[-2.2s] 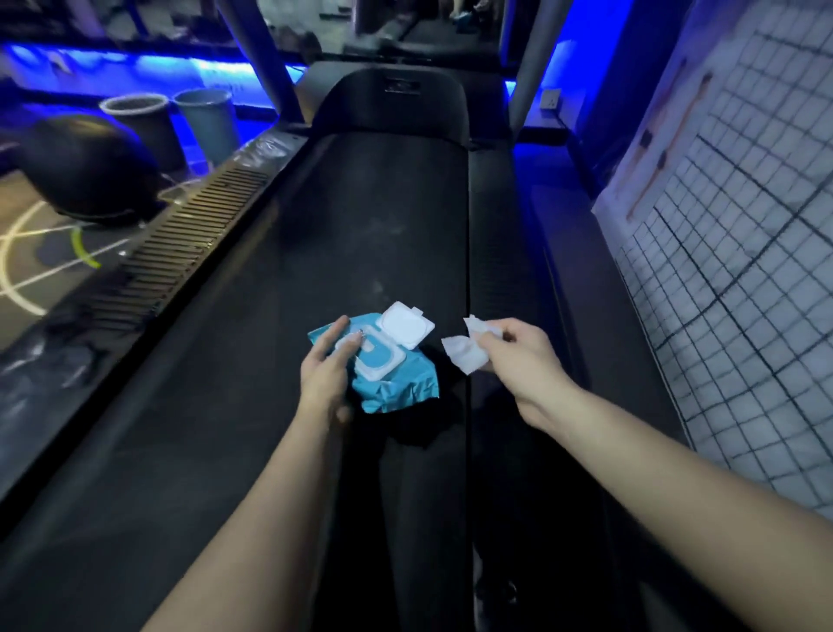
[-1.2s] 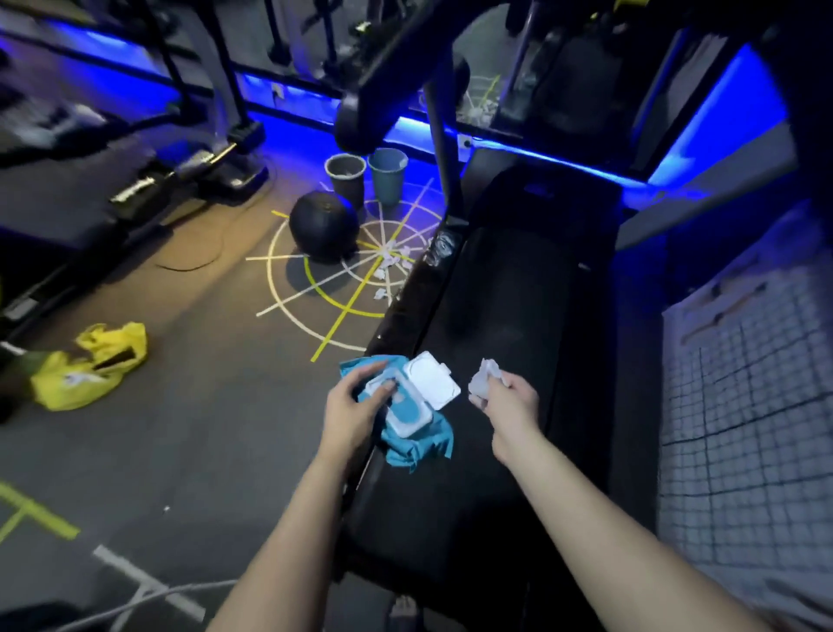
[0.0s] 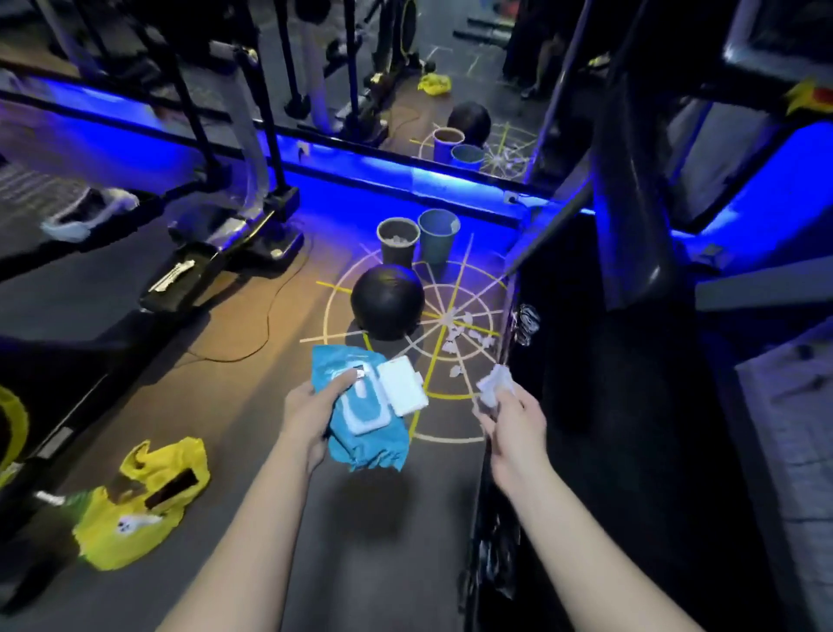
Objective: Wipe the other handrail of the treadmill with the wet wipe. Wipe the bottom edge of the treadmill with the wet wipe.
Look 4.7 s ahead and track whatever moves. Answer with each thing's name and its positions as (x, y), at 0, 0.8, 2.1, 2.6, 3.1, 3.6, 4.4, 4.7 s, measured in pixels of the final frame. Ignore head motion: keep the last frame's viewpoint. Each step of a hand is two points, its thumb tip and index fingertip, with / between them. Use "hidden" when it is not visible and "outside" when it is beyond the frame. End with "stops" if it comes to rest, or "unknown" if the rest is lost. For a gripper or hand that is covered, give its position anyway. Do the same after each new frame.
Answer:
teal wet wipe pack: (362, 407) (398, 170) (518, 139) (513, 195) (502, 269) (492, 274) (496, 268) (504, 280)
crumpled white wet wipe: (495, 386) (476, 190) (543, 195) (536, 224) (518, 300) (507, 309) (517, 300) (516, 306)
left hand: (357, 377)/(352, 380) (406, 152)/(402, 161) (531, 130)/(528, 138) (524, 194)/(524, 197) (509, 267)/(511, 279) (502, 275)/(504, 281) (504, 268)/(510, 274) (514, 280)/(516, 282)
right hand: (491, 388)/(483, 384) (474, 196)/(468, 188) (539, 196)/(539, 195) (531, 225)/(533, 221) (515, 303)/(517, 299) (505, 312)/(507, 307) (518, 299)/(517, 300) (518, 308)/(517, 306)

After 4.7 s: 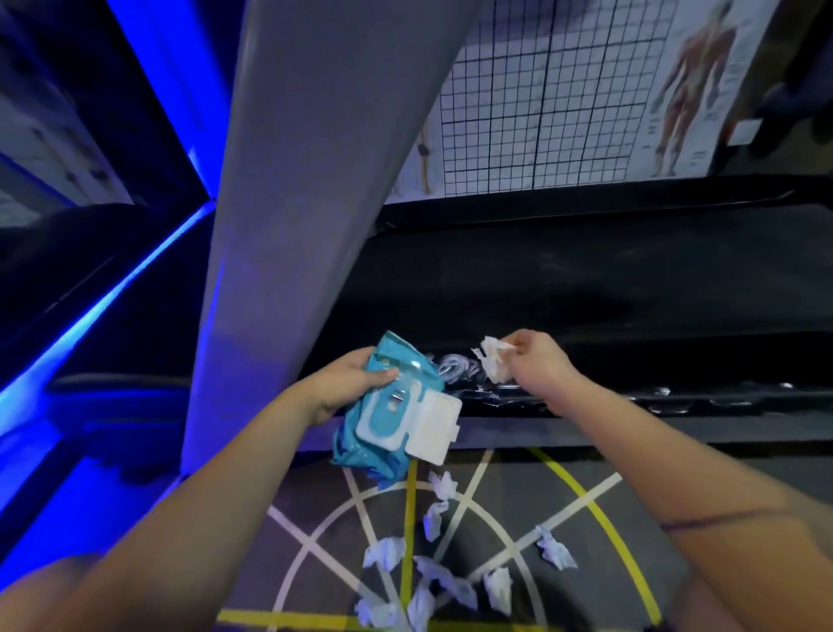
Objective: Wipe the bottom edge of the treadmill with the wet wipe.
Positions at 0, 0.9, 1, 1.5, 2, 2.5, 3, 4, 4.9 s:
teal wet wipe pack: (389, 409) (322, 450) (320, 456) (321, 474) (320, 465) (345, 448) (352, 440) (353, 448) (346, 452)
crumpled white wet wipe: (495, 358) (432, 380) (440, 392) (377, 367) (407, 382) (430, 348) (395, 368) (394, 360) (425, 353)
left hand: (395, 377)/(402, 370) (315, 413)/(320, 412) (316, 416)/(322, 416) (316, 433)/(323, 435) (315, 425)/(324, 430) (325, 413)/(333, 422) (345, 406)/(346, 420) (340, 425)/(343, 426) (331, 428)/(337, 431)
right hand: (503, 351)/(496, 356) (439, 366)/(428, 365) (436, 369)/(430, 368) (392, 353)/(374, 357) (416, 394)/(412, 395) (446, 341)/(436, 344) (406, 372)/(395, 376) (395, 362)/(387, 368) (432, 347)/(429, 355)

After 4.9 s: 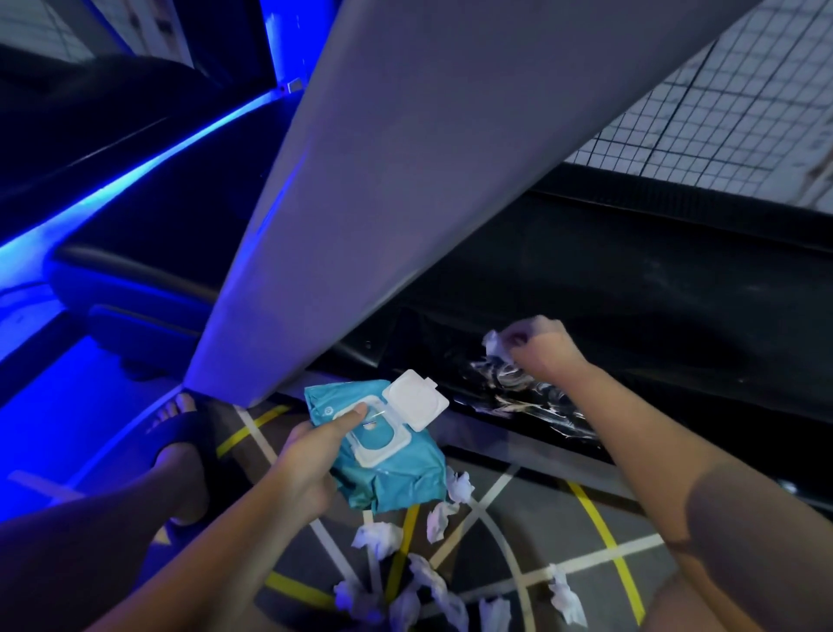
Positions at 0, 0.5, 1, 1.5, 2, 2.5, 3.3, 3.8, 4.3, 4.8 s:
teal wet wipe pack: (380, 443) (394, 443) (417, 448) (389, 447) (390, 447) (414, 443) (382, 429) (441, 435) (410, 452) (403, 432)
crumpled white wet wipe: (496, 345) (456, 344) (501, 351) (461, 346) (487, 370) (459, 354) (502, 343) (523, 354) (522, 348) (505, 376)
left hand: (370, 409)/(374, 413) (386, 410)/(391, 412) (409, 428)/(412, 413) (389, 401)/(396, 406) (380, 376)/(392, 427) (415, 423)/(420, 419) (370, 387)/(373, 398) (423, 359)/(423, 378) (425, 410)/(434, 408) (397, 383)/(396, 394)
right hand: (508, 341)/(500, 349) (469, 359)/(452, 357) (518, 362)/(497, 359) (478, 354)/(457, 354) (499, 369)/(490, 373) (473, 370)/(473, 391) (518, 354)/(512, 351) (531, 351)/(524, 353) (540, 366)/(527, 366) (514, 380)/(505, 381)

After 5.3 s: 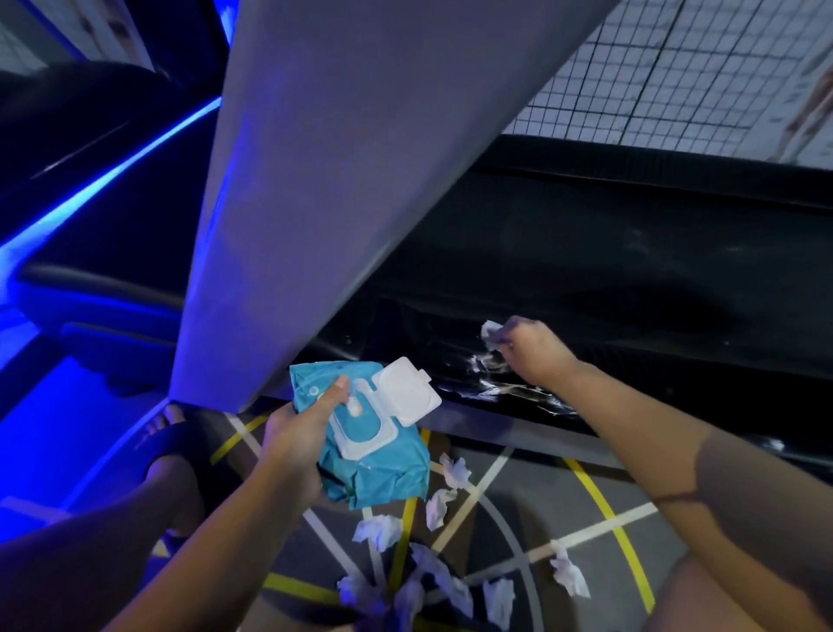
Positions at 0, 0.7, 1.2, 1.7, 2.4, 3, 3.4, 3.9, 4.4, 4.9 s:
teal wet wipe pack: (363, 431) (350, 436) (378, 424) (362, 428) (378, 437) (382, 432) (386, 438) (362, 445) (373, 443) (371, 445)
crumpled white wet wipe: (493, 335) (465, 349) (474, 363) (504, 319) (499, 383) (513, 345) (493, 378) (522, 324) (496, 342) (558, 332)
left hand: (351, 378)/(352, 392) (339, 384)/(334, 396) (368, 375)/(366, 385) (350, 380)/(348, 389) (367, 386)/(363, 396) (371, 381)/(368, 388) (375, 385)/(371, 391) (354, 390)/(349, 398) (362, 390)/(359, 395) (362, 394)/(363, 399)
right hand: (506, 345)/(502, 346) (483, 337)/(474, 336) (485, 365)/(476, 364) (518, 324)/(503, 318) (521, 381)/(503, 382) (533, 350)/(513, 351) (507, 386)/(496, 380) (536, 323)/(524, 324) (509, 346)/(498, 344) (557, 332)/(554, 327)

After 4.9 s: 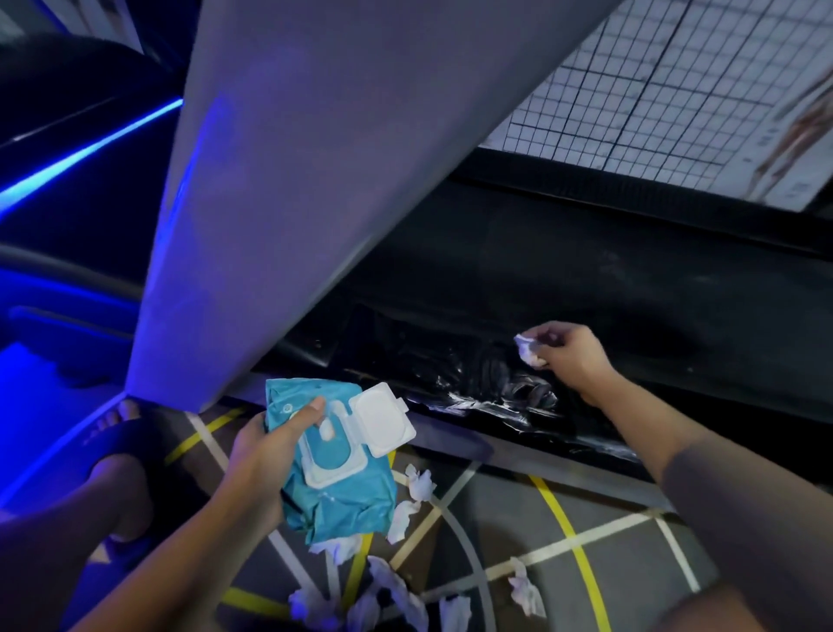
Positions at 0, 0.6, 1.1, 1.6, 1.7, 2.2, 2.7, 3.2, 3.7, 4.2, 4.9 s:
teal wet wipe pack: (331, 455) (347, 464) (379, 441) (453, 421) (449, 407) (366, 430) (366, 465) (332, 465) (350, 446) (361, 440) (356, 439)
crumpled white wet wipe: (528, 349) (486, 399) (516, 362) (543, 380) (545, 375) (502, 383) (541, 384) (555, 392) (545, 398) (566, 375) (537, 393)
left hand: (325, 402)/(326, 407) (345, 409)/(345, 410) (382, 388)/(376, 390) (476, 373)/(456, 363) (485, 360)/(451, 346) (381, 382)/(369, 380) (382, 407)/(369, 405) (345, 404)/(336, 402) (362, 390)/(351, 387) stops
right hand: (528, 349)/(525, 344) (494, 407)/(487, 403) (524, 362)/(516, 359) (546, 375)/(539, 379) (558, 377)/(544, 376) (512, 382)/(505, 385) (546, 386)/(540, 386) (561, 392)/(559, 405) (549, 395)/(550, 414) (570, 370)/(564, 374) (543, 412)/(533, 392)

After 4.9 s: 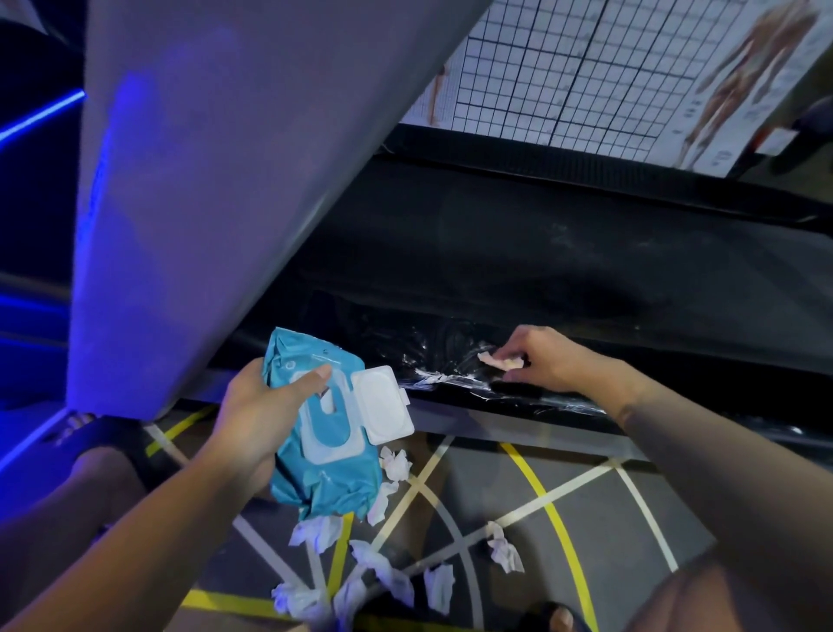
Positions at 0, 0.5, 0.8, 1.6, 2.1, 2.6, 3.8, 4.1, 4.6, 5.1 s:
teal wet wipe pack: (324, 422) (330, 423) (322, 423) (287, 449) (270, 463) (256, 465) (259, 470) (262, 466) (260, 469) (290, 452)
crumpled white wet wipe: (500, 361) (501, 337) (475, 350) (437, 384) (473, 376) (413, 374) (419, 393) (372, 389) (417, 389) (445, 421)
left hand: (328, 366)/(319, 368) (334, 369)/(325, 371) (326, 370)/(321, 372) (293, 391)/(286, 386) (276, 402)/(268, 402) (262, 402)/(247, 402) (260, 412)/(248, 411) (268, 410)/(252, 408) (265, 409)/(247, 407) (292, 399)/(279, 400)
right hand: (506, 378)/(496, 361) (512, 340)/(506, 338) (489, 355)/(482, 352) (449, 392)/(440, 388) (478, 385)/(477, 381) (414, 385)/(419, 385) (437, 399)/(429, 392) (389, 399)/(375, 394) (425, 395)/(427, 398) (452, 421)/(440, 416)

